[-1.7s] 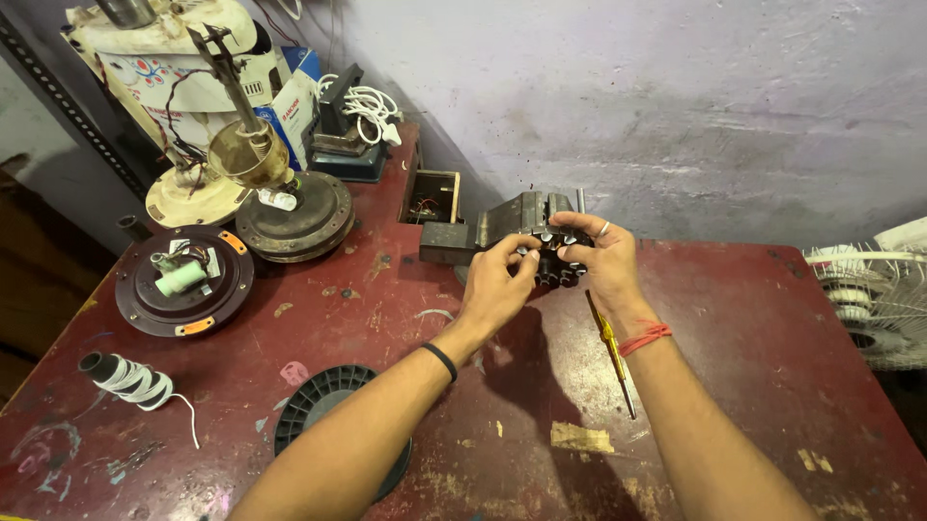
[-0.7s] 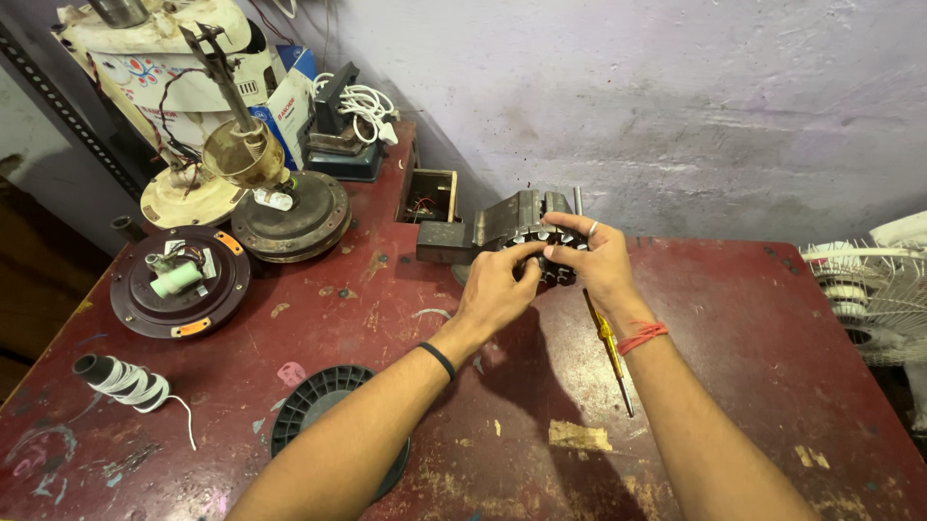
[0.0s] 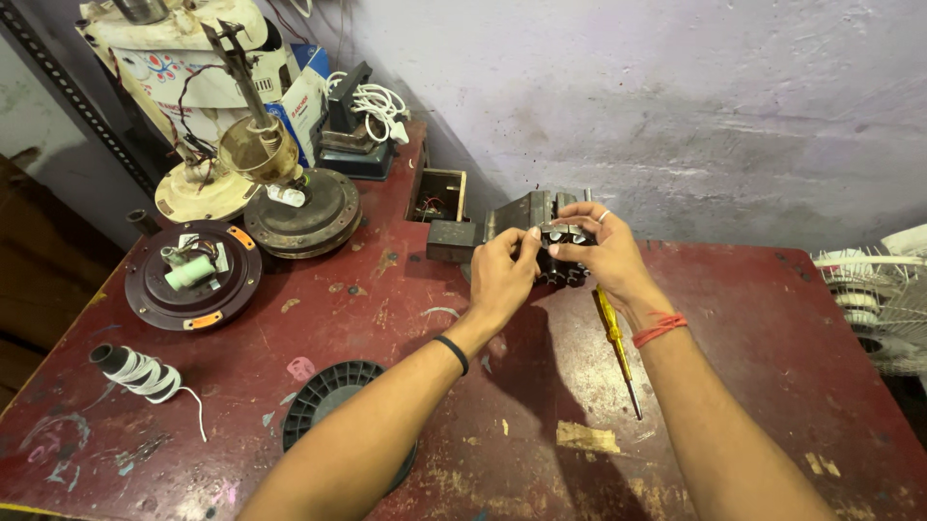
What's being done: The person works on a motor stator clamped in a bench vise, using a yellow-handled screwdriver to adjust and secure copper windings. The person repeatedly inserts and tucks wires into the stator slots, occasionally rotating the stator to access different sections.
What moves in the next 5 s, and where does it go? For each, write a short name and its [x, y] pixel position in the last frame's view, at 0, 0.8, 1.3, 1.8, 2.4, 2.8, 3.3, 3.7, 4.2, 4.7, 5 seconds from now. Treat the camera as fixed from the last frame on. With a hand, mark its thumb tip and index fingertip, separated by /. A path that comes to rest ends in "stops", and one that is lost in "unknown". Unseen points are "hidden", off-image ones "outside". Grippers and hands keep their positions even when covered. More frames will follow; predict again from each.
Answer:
left hand: [535, 229]/[536, 249] [541, 233]/[536, 255] [541, 257]/[550, 264] [536, 259]/[545, 260] [536, 269]/[542, 266] [540, 276]/[546, 279] [539, 281]/[546, 283] [539, 283]/[547, 283] [548, 296]/[559, 300] [579, 308]/[587, 308] [540, 233]/[540, 223]
right hand: [553, 252]/[558, 215] [560, 245]/[550, 220] [565, 249]/[555, 225] [561, 247]/[554, 225] [563, 253]/[555, 227] [562, 253]/[555, 227] [557, 249]/[554, 227] [560, 247]/[557, 232] [563, 258]/[561, 227] [562, 274]/[553, 257] [567, 260]/[564, 246]

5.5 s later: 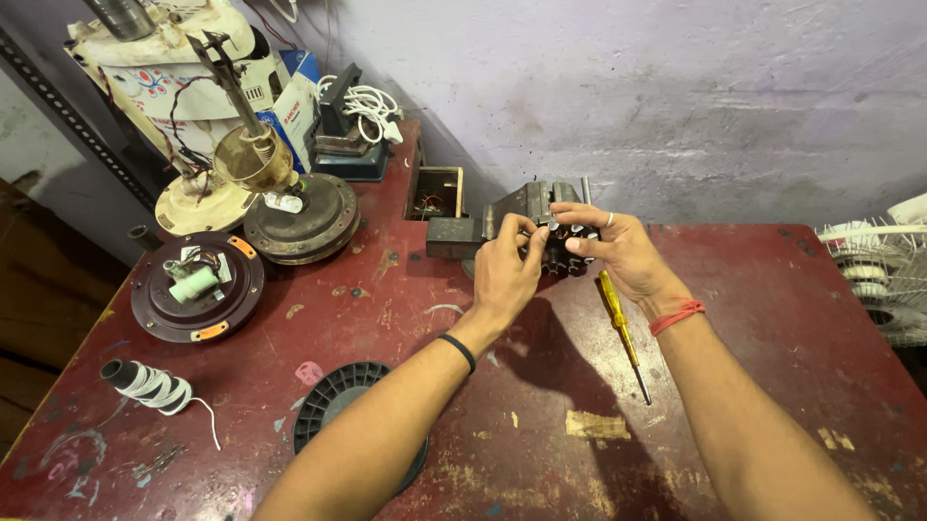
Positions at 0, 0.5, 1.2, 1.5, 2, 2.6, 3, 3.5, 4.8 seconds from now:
left hand: [544, 227]/[531, 230] [541, 236]/[543, 221] [541, 237]/[530, 228] [541, 237]/[531, 231] [544, 264]/[549, 257] [467, 338]/[455, 283] [437, 337]/[430, 308] [479, 355]/[480, 336] [482, 324]/[463, 280]
right hand: [568, 249]/[563, 221] [562, 247]/[555, 215] [559, 240]/[556, 210] [560, 240]/[551, 213] [559, 245]/[553, 216] [575, 348]/[573, 330] [545, 325]/[546, 313] [538, 343]/[542, 333] [544, 399]/[547, 394]

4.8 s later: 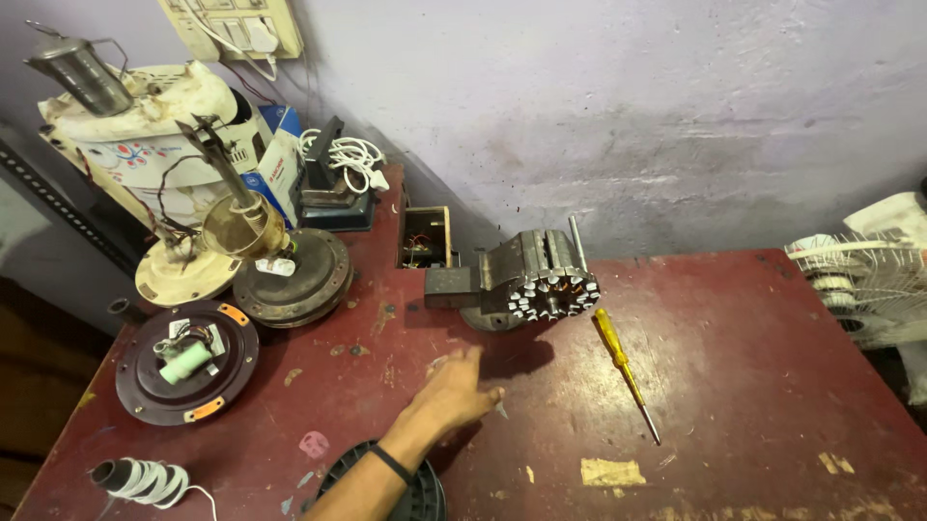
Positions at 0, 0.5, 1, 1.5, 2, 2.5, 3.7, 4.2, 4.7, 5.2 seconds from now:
thin copper wire strand: hidden hidden hidden hidden [571, 347] [574, 369] [577, 359] [570, 372] [578, 365] [579, 378]
left hand: [498, 394]/[475, 346] [575, 450]/[550, 429] [555, 311]/[561, 321] [590, 436]/[602, 446] [565, 331]/[579, 339] [552, 374]/[572, 379] [569, 351]/[580, 355] [559, 386]/[573, 384] [587, 408]/[600, 412] [549, 329]/[563, 327]
right hand: [567, 468]/[568, 460] [565, 338]/[565, 328] [555, 472]/[550, 459] [582, 319]/[571, 328] [580, 514]/[573, 503] [579, 379]/[574, 386] outside/[589, 518] [574, 386]/[568, 382] [608, 390]/[597, 385] outside

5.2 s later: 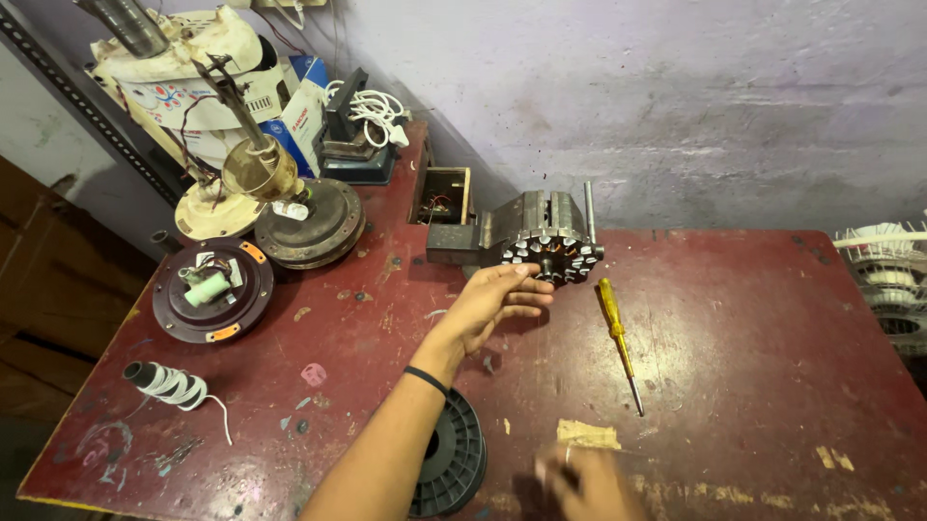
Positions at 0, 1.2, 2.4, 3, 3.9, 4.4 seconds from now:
left hand: [523, 276]/[538, 275] [543, 300]/[548, 301] [540, 218]/[534, 217] [532, 221]/[521, 222] [529, 221]/[526, 229] [527, 221]/[526, 229]
right hand: [539, 471]/[544, 468] [546, 474]/[540, 461] [546, 450]/[546, 444] [543, 453]/[547, 447] [521, 356]/[519, 346] [503, 324]/[495, 314]

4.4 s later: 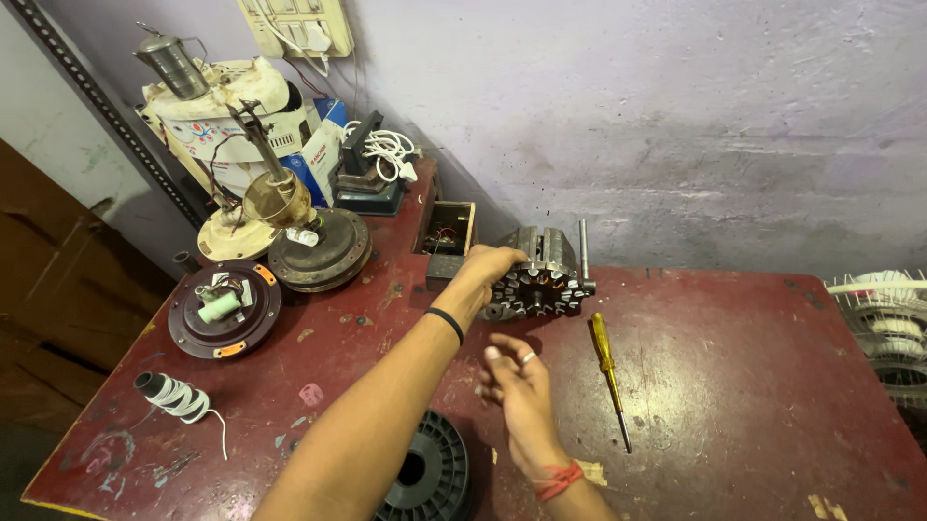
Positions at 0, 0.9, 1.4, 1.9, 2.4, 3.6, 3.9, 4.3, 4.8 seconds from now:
motor stator with copper windings: [539, 292] [535, 284] [530, 281] [528, 281] [532, 283] [528, 283] [531, 284] [528, 278] [528, 277]
yellow-handled screwdriver: [610, 376] [610, 376] [610, 376] [610, 376] [610, 376] [717, 373] [649, 375] [625, 339] [616, 343]
thin copper wire strand: hidden [520, 340] [513, 367] [514, 382] [513, 359] hidden hidden hidden hidden
left hand: [524, 255]/[523, 263] [533, 284]/[526, 257] [538, 289]/[528, 263] [530, 286]/[523, 242] [525, 283]/[518, 236] [526, 282]/[519, 241] stops
right hand: [493, 351]/[487, 342] [523, 358]/[498, 372] [514, 401]/[501, 425] [501, 474]/[504, 503] [509, 420]/[513, 408] [608, 353]/[611, 353] [569, 313]/[569, 304] [554, 293]/[557, 286] [547, 293]/[551, 286]

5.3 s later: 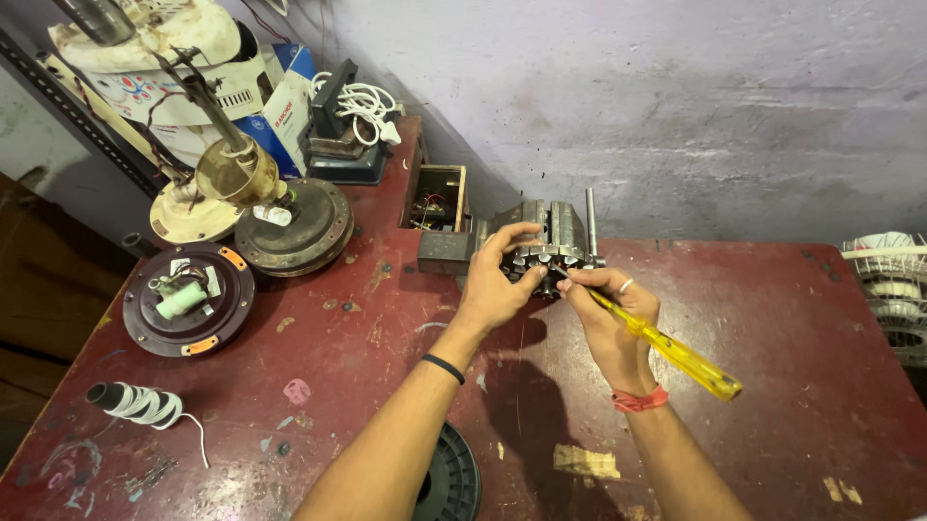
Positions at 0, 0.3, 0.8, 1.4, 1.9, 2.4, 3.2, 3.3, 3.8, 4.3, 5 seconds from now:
yellow-handled screwdriver: [645, 331] [632, 341] [630, 348] [642, 291] [611, 230] [598, 218] [619, 219] [612, 214] [601, 221] [765, 325] [655, 434]
left hand: [542, 271]/[538, 228] [543, 272]/[538, 231] [527, 278]/[542, 223] [520, 277]/[540, 232] [512, 270]/[538, 234] [513, 269]/[538, 236] [535, 270]/[533, 237] [537, 273]/[532, 239] [541, 277]/[534, 240] [508, 263]/[505, 250] [543, 308]/[548, 321]
right hand: [570, 285]/[572, 275] [570, 286]/[571, 276] [564, 291]/[566, 281] [558, 268]/[560, 264] [550, 261]/[556, 259] [554, 240]/[554, 260] [551, 250]/[560, 260] [560, 240]/[555, 256] [553, 242]/[562, 255] [639, 289]/[644, 314] [649, 434]/[658, 447]

